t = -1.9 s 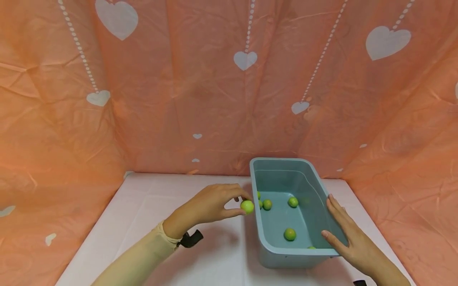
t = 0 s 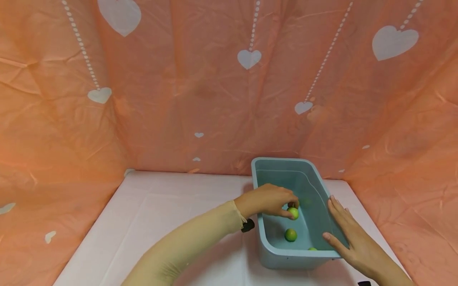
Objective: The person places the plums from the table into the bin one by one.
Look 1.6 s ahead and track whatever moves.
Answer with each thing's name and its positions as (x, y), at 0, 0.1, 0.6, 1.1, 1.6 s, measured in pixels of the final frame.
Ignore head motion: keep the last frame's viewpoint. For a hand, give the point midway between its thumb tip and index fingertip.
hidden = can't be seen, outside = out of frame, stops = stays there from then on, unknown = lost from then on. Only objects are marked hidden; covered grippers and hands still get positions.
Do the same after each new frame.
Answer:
small green plum: (293, 213) (294, 215) (293, 218) (290, 222) hidden

